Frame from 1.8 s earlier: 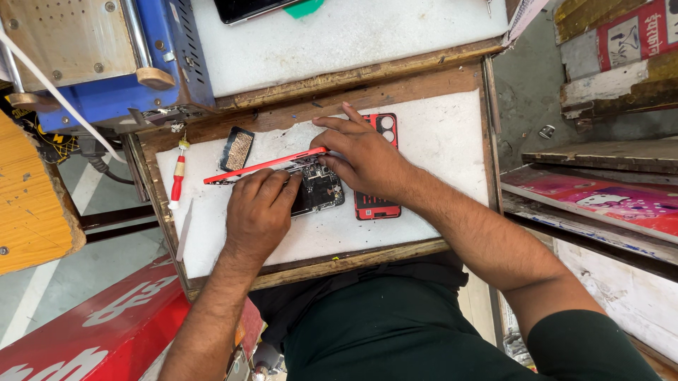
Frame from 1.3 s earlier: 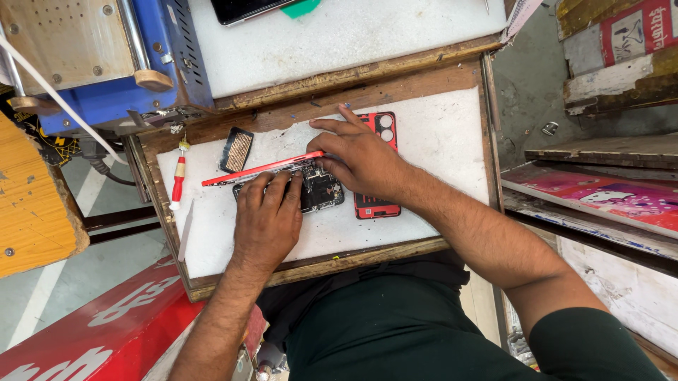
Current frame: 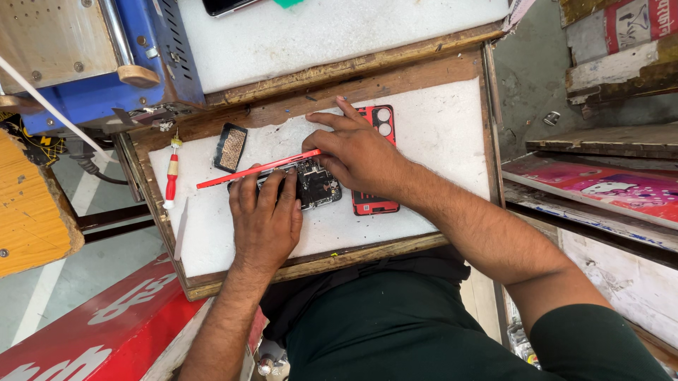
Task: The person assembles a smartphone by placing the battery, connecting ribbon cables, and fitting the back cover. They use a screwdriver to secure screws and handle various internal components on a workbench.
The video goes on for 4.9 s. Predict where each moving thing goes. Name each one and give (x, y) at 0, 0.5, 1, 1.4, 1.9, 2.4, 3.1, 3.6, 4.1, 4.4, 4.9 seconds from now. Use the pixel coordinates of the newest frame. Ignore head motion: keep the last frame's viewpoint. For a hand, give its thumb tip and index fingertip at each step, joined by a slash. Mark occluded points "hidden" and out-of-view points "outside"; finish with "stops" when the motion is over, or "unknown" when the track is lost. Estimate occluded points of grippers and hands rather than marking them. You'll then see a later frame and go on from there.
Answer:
red-framed smartphone body: (260, 169) (260, 169) (263, 172) (286, 189) (295, 186) (298, 185) stops
left hand: (299, 202)/(292, 173) (298, 196)/(296, 170) (301, 194)/(295, 168) (232, 224)/(229, 217) (252, 206)/(228, 186) (259, 199)/(237, 176) (265, 169)/(271, 164) (269, 168)/(274, 163) (303, 224)/(279, 165) (309, 221)/(279, 169) (300, 220)/(285, 183)
right hand: (323, 161)/(309, 149) (321, 161)/(309, 149) (323, 160)/(309, 150) (349, 182)/(321, 170) (342, 205)/(312, 173) (339, 205)/(313, 164) (335, 199)/(306, 156) (336, 205)/(307, 163) (340, 214)/(311, 169) (342, 213)/(306, 166) (344, 210)/(307, 165)

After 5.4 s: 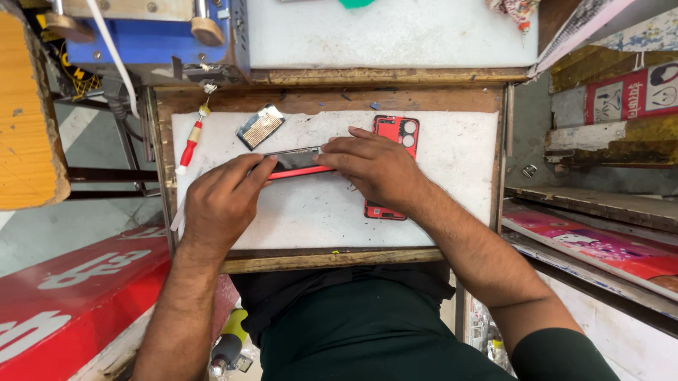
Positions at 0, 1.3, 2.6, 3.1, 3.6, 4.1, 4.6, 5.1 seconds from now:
red-framed smartphone body: (299, 164) (341, 175) (306, 157) (305, 150) (312, 151) (352, 142) (359, 132) (299, 148)
black phone display panel: hidden hidden (313, 161) (308, 157) (316, 156) (353, 148) (361, 134) hidden
left hand: (271, 177)/(272, 158) (324, 181)/(321, 155) (283, 172)/(277, 157) (279, 165)/(258, 141) (305, 155)/(289, 128) (339, 161)/(328, 132) (331, 165)/(317, 139) (286, 182)/(284, 167)
right hand: (340, 172)/(320, 156) (359, 171)/(351, 161) (344, 155)/(335, 141) (358, 144)/(352, 134) (337, 161)/(334, 149) (361, 150)/(358, 134) (379, 134)/(368, 121) (373, 132)/(367, 98)

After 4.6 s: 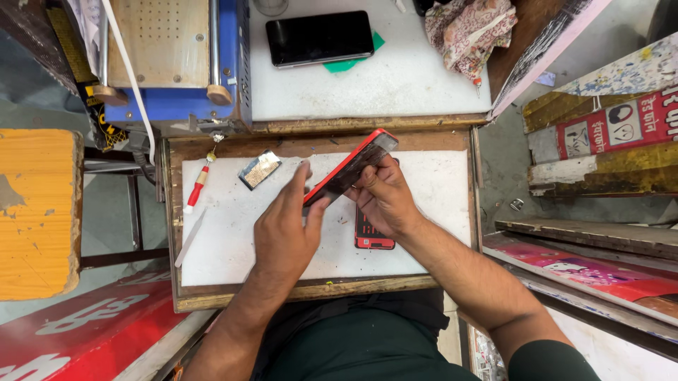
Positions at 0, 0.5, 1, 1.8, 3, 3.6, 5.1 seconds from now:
red-framed smartphone body: (349, 168) (295, 185) (302, 191) (310, 209) stops
red-handled screwdriver: (200, 183) (200, 183) (200, 183) (210, 175) (287, 214) (307, 205) (345, 182)
left hand: (325, 199)/(312, 176) (284, 218)/(282, 203) (306, 232)/(287, 191) (214, 189)/(204, 175) (292, 211)/(283, 207) (312, 204)/(301, 186) (354, 193)/(336, 159)
right hand: (368, 171)/(358, 160) (363, 169)/(356, 140) (384, 152)/(377, 130) (374, 158)/(373, 144) (372, 157)/(374, 144) (371, 164)/(375, 156) (371, 171)/(371, 156)

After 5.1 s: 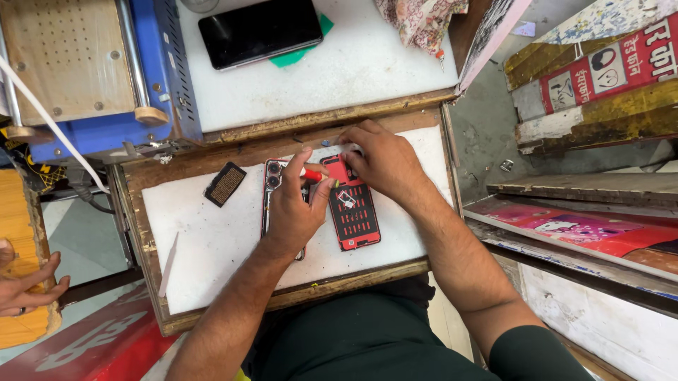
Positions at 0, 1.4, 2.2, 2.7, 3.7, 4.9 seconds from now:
red-handled screwdriver: (315, 176) (220, 187) hidden hidden (261, 183) (265, 191)
left hand: (331, 182)/(306, 152) (237, 181)/(189, 165) (270, 196)/(276, 175) (268, 189)/(269, 160) stops
right hand: (346, 157)/(344, 141) (319, 187)/(310, 174) (326, 178)/(316, 166) (327, 173)/(318, 161) (325, 174)/(317, 162) (359, 155)/(363, 146)

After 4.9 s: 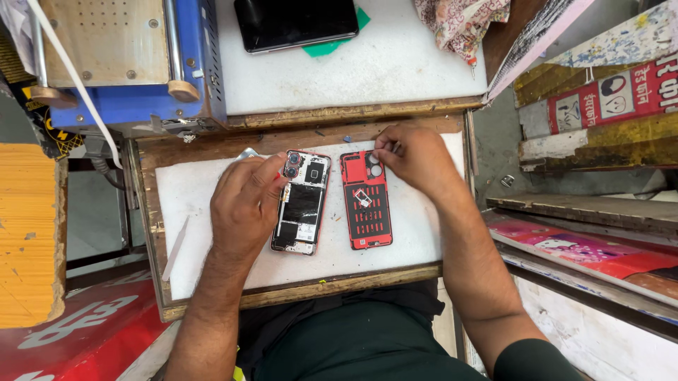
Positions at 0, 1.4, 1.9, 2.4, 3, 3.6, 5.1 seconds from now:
red-handled screwdriver: (281, 182) (297, 182) (336, 181) (284, 164) (305, 176) (282, 184) (284, 189)
left hand: (287, 177)/(285, 153) (312, 184)/(298, 156) (347, 188)/(336, 156) (298, 168)/(264, 136) (316, 178)/(291, 156) (297, 185)/(275, 164) (293, 190)/(281, 172)
right hand: (375, 156)/(379, 146) (369, 156)/(372, 152) (364, 161)/(370, 157) (340, 182)/(332, 165) (333, 183)/(334, 173) (336, 177)/(336, 156) (354, 161)/(357, 152)

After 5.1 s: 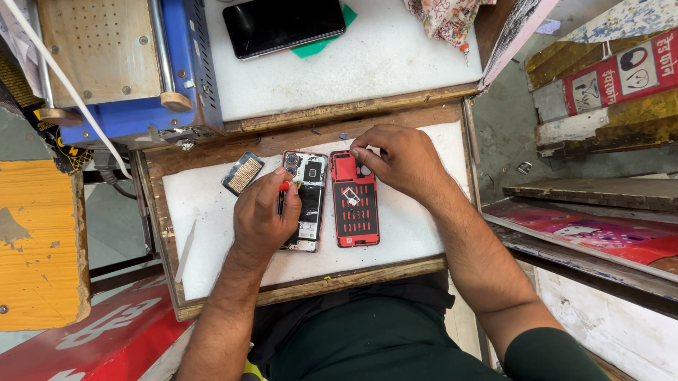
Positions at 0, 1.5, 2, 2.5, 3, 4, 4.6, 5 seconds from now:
red-handled screwdriver: (285, 186) hidden hidden hidden hidden hidden (281, 192) (298, 201)
left hand: (295, 187)/(281, 170) (300, 190)/(306, 167) (303, 189)/(313, 164) (302, 186)/(307, 159) (303, 188)/(307, 160) (307, 182)/(314, 159) (300, 191)/(268, 168) (316, 199)/(283, 181)
right hand: (355, 155)/(358, 146) (360, 169)/(360, 162) (362, 182)/(363, 174) (357, 167)/(360, 165) (345, 174)/(357, 167) (335, 193)/(341, 181) (325, 203)/(332, 186) (327, 203)/(332, 189)

